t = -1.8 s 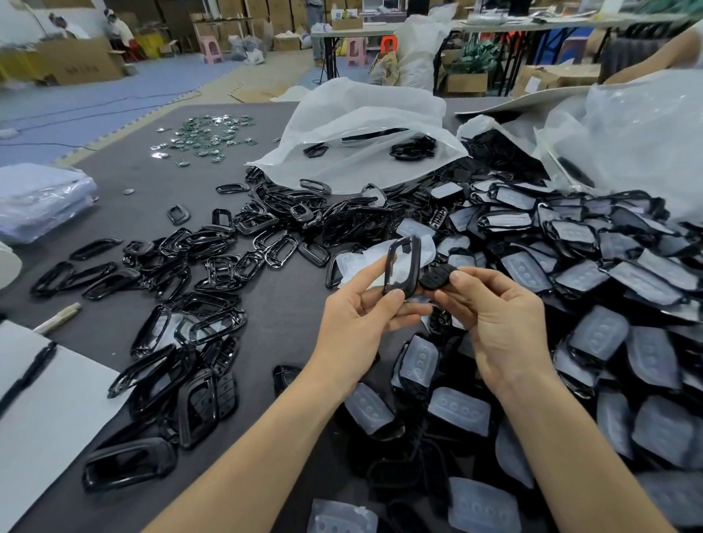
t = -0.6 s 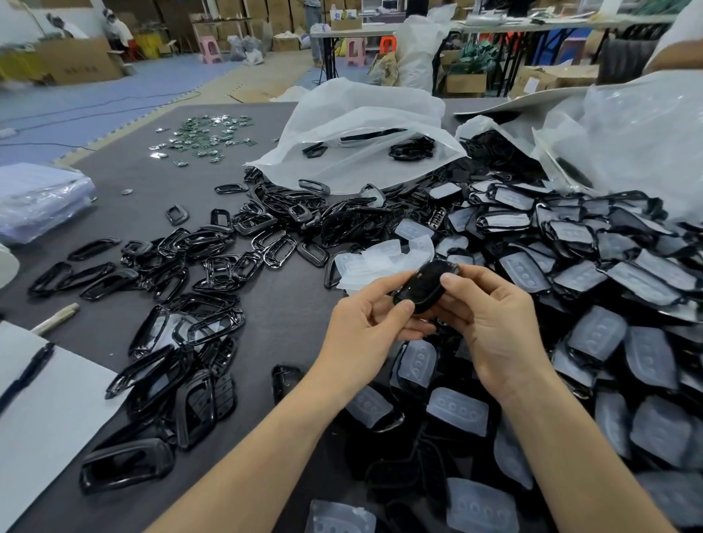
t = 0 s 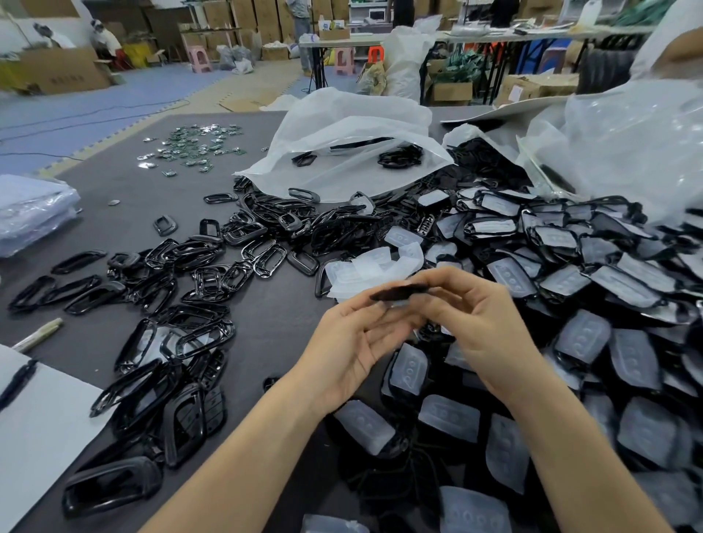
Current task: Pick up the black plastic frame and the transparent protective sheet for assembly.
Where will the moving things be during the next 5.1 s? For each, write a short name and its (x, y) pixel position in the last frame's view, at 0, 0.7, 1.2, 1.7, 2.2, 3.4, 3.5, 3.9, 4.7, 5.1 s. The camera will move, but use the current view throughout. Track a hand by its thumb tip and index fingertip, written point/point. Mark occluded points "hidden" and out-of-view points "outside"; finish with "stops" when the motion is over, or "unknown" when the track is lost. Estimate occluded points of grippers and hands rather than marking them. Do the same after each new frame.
glossy black plastic frame: (399, 293) (371, 294) (344, 288) (316, 286) (312, 284) (348, 279) (367, 290) (367, 294) (353, 279) (403, 305)
black plastic button insert: (399, 291) (372, 292) (345, 286) (317, 284) (313, 282) (349, 278) (369, 288) (368, 292) (354, 277) (404, 303)
translucent protective sheet: hidden hidden hidden hidden hidden (408, 294) (408, 296) (406, 288) (408, 288) (433, 293)
left hand: (387, 305)/(413, 295) (368, 298)/(375, 282) (338, 291)/(343, 276) (315, 287)/(311, 275) (312, 289)/(308, 275) (343, 281)/(353, 254) (365, 289)/(378, 253) (364, 294)/(373, 255) (349, 280)/(362, 269) (401, 308)/(420, 301)
right hand: (407, 301)/(404, 287) (464, 293)/(450, 280) (422, 302)/(424, 281) (416, 301)/(421, 287) (366, 270)/(359, 261) (430, 272)/(427, 274) (429, 280)/(431, 273) (412, 286)/(413, 276) (423, 286)/(429, 282) (420, 281)/(426, 282)

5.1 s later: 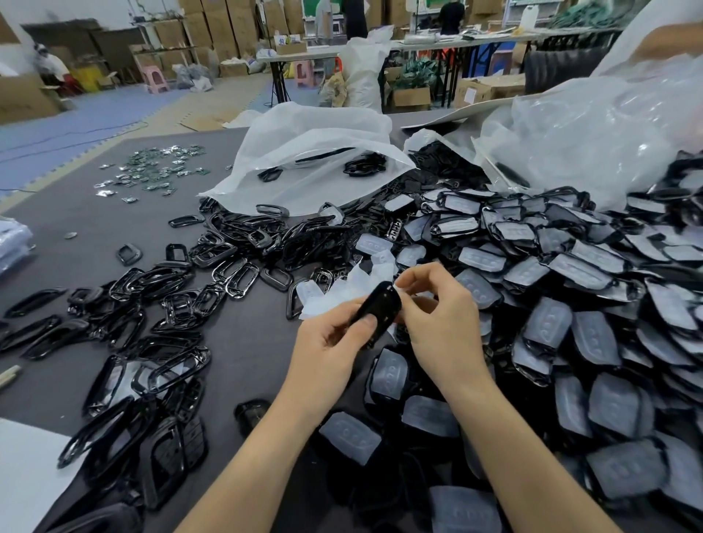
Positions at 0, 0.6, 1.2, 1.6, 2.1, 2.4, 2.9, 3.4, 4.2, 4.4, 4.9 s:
glossy black plastic frame: (376, 312) (341, 295) (339, 292) (341, 292) (347, 289) (345, 289) (366, 300) (366, 299) (379, 317) (384, 317) (380, 324)
black plastic button insert: (377, 310) (342, 293) (340, 290) (343, 290) (348, 287) (346, 287) hidden hidden hidden hidden hidden
translucent protective sheet: (404, 297) (397, 295) (375, 286) (381, 284) (391, 274) (375, 281) (373, 316) (375, 321) (380, 315) (384, 317) (380, 321)
left hand: (375, 315)/(392, 306) (340, 298)/(359, 303) (336, 294)/(354, 292) (340, 296)/(354, 292) (345, 303)/(358, 293) (346, 301)/(358, 292) (377, 306)/(388, 295) (372, 312)/(386, 294) (372, 327)/(401, 304) (392, 320)/(403, 314) (366, 296)/(396, 320)
right hand: (390, 286)/(396, 287) (408, 292)/(395, 275) (390, 281)/(387, 284) (397, 280)/(399, 271) (402, 279)/(398, 270) (384, 278)/(382, 276) (380, 297)/(378, 296) (388, 301)/(381, 296) (393, 298)/(401, 288) (397, 305)/(402, 286) (392, 311)/(387, 297)

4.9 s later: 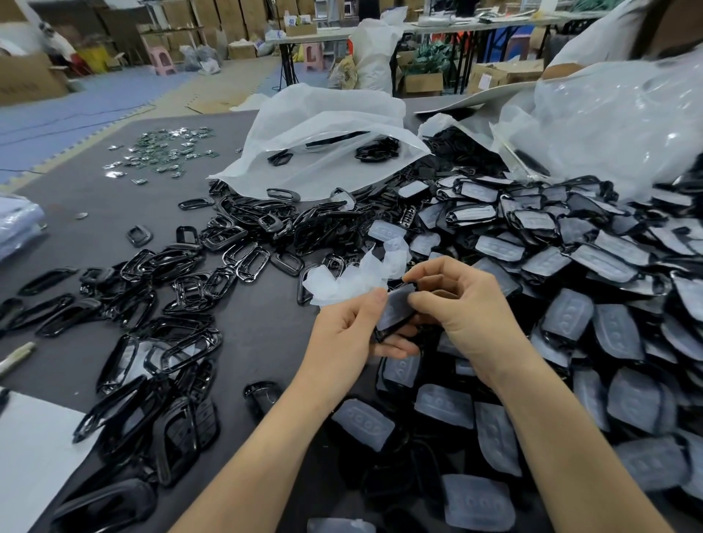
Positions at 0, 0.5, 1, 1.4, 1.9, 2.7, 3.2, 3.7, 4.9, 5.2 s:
glossy black plastic frame: (395, 311) (399, 313) (401, 313) (392, 312) (392, 312) (399, 297) (405, 292) (401, 280) (394, 301) (389, 306)
black plastic button insert: hidden hidden hidden hidden hidden (399, 297) (405, 292) (401, 280) hidden hidden
left hand: (381, 283)/(412, 307) (387, 299)/(412, 309) (384, 306)/(411, 289) (375, 298)/(403, 294) (383, 298)/(402, 296) (384, 295)/(400, 286) (390, 300)/(408, 281) (385, 295)/(406, 281) (389, 302)/(401, 285) (380, 297)/(396, 297)
right hand: (407, 298)/(403, 284) (408, 294)/(401, 283) (404, 284)/(407, 283) (394, 287)/(396, 289) (396, 286)/(398, 294) (412, 272)/(399, 284) (421, 267)/(417, 281) (428, 257)/(417, 268) (398, 287)/(404, 286) (394, 291)/(401, 291)

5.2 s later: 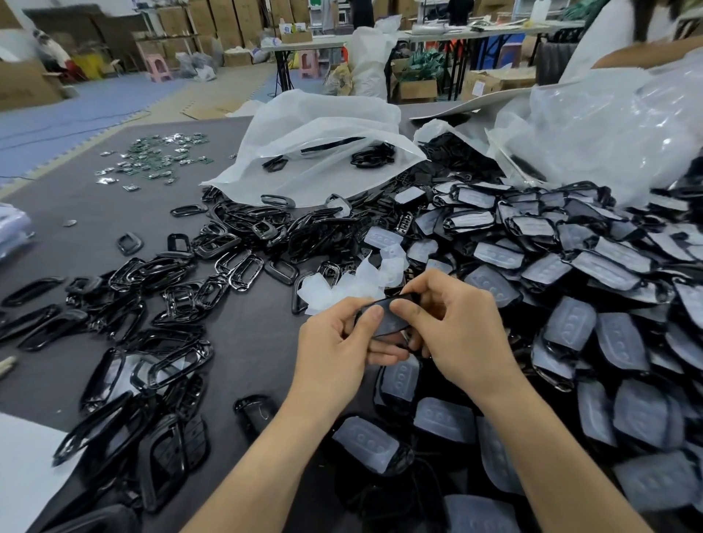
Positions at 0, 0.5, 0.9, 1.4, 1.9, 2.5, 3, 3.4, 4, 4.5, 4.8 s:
glossy black plastic frame: (387, 316) (386, 312) (393, 315) (396, 311) (614, 242) hidden hidden hidden hidden hidden hidden
translucent protective sheet: (387, 318) (387, 312) (395, 315) (396, 310) (610, 241) hidden hidden hidden hidden hidden hidden
translucent protective sheet: hidden hidden hidden hidden hidden hidden hidden (351, 323) (357, 309) (371, 299) (395, 308)
left hand: (377, 307)/(393, 307) (377, 305)/(392, 306) (381, 307)/(396, 306) (363, 288)/(390, 324) (342, 323)/(337, 295) (316, 298)/(329, 288) (334, 294)/(344, 300) (342, 299)/(354, 309) (335, 282)/(337, 279) (356, 293)/(364, 292) (287, 295)/(299, 272)
right hand: (391, 301)/(398, 301) (397, 302)/(402, 309) (401, 302)/(418, 311) (411, 281)/(409, 285) (640, 216)/(631, 227) (466, 241)/(446, 239) (351, 312)/(359, 265) (353, 300)/(364, 308) (379, 275)/(392, 260) (386, 284)/(379, 298) (411, 287)/(406, 306)

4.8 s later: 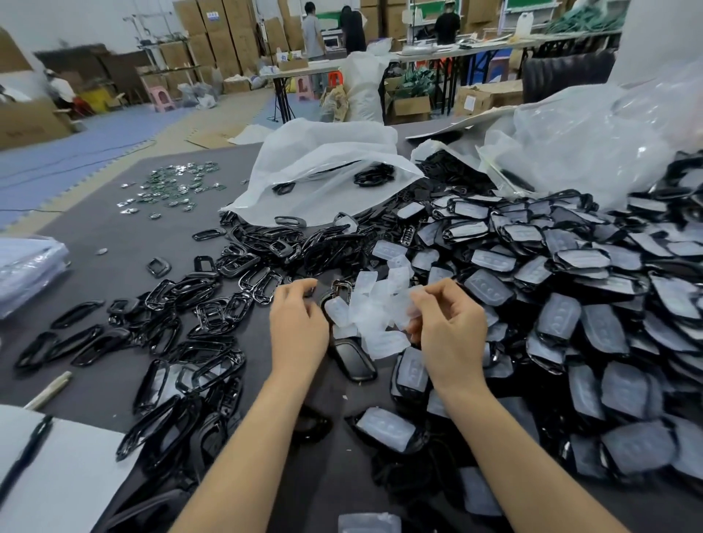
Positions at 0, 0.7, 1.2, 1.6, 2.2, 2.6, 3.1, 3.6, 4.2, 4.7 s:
translucent protective sheet: (404, 309) (418, 288) (401, 300) (400, 308) (394, 308) (396, 305) (433, 287) (380, 388) (370, 365) (417, 313)
glossy black plastic frame: hidden (368, 320) (355, 312) (344, 311) (375, 342) (375, 351) (334, 331) (303, 327) (312, 299) (362, 301)
black plastic button insert: hidden hidden hidden hidden hidden hidden hidden hidden (340, 352) (378, 305)
left hand: (306, 304)/(316, 284) (383, 310)/(383, 321) (349, 292)/(378, 307) (340, 296)/(370, 303) (361, 312)/(364, 303) (364, 328)/(373, 299) (314, 305)/(328, 282) (278, 318)/(290, 303) (299, 301)/(301, 288) (359, 314)/(372, 300)
right hand: (417, 290)/(413, 306) (433, 273)/(423, 287) (397, 299)/(414, 287) (392, 303)/(394, 283) (395, 291)/(400, 288) (401, 291)/(402, 280) (433, 291)/(419, 292) (335, 442)/(360, 409) (330, 374)/(339, 389) (387, 301)/(386, 306)

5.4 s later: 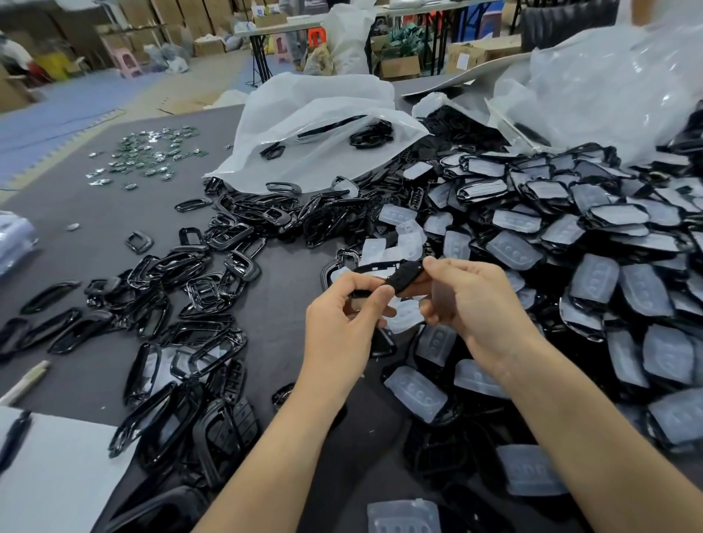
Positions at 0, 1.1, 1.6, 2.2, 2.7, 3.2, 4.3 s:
translucent protective sheet: (443, 297) (460, 273) (459, 269) (460, 274) (443, 280) (427, 288) (439, 280)
glossy black plastic frame: (377, 278) (385, 283) (395, 280) (393, 288) (379, 302) (380, 305) (395, 304)
black plastic button insert: (404, 275) (411, 261) (405, 283) (405, 277) (399, 295) (387, 298) (396, 301)
left hand: (388, 286)/(389, 290) (370, 282)/(388, 270) (390, 292)/(389, 254) (392, 290)/(386, 265) (375, 285)/(384, 257) (377, 330)/(393, 264) (382, 310)/(412, 270)
right hand: (421, 258)/(403, 278) (434, 263)/(422, 256) (413, 270)/(416, 273) (417, 271)/(422, 279) (405, 281)/(401, 284) (390, 290)/(391, 283) (402, 278)/(396, 275)

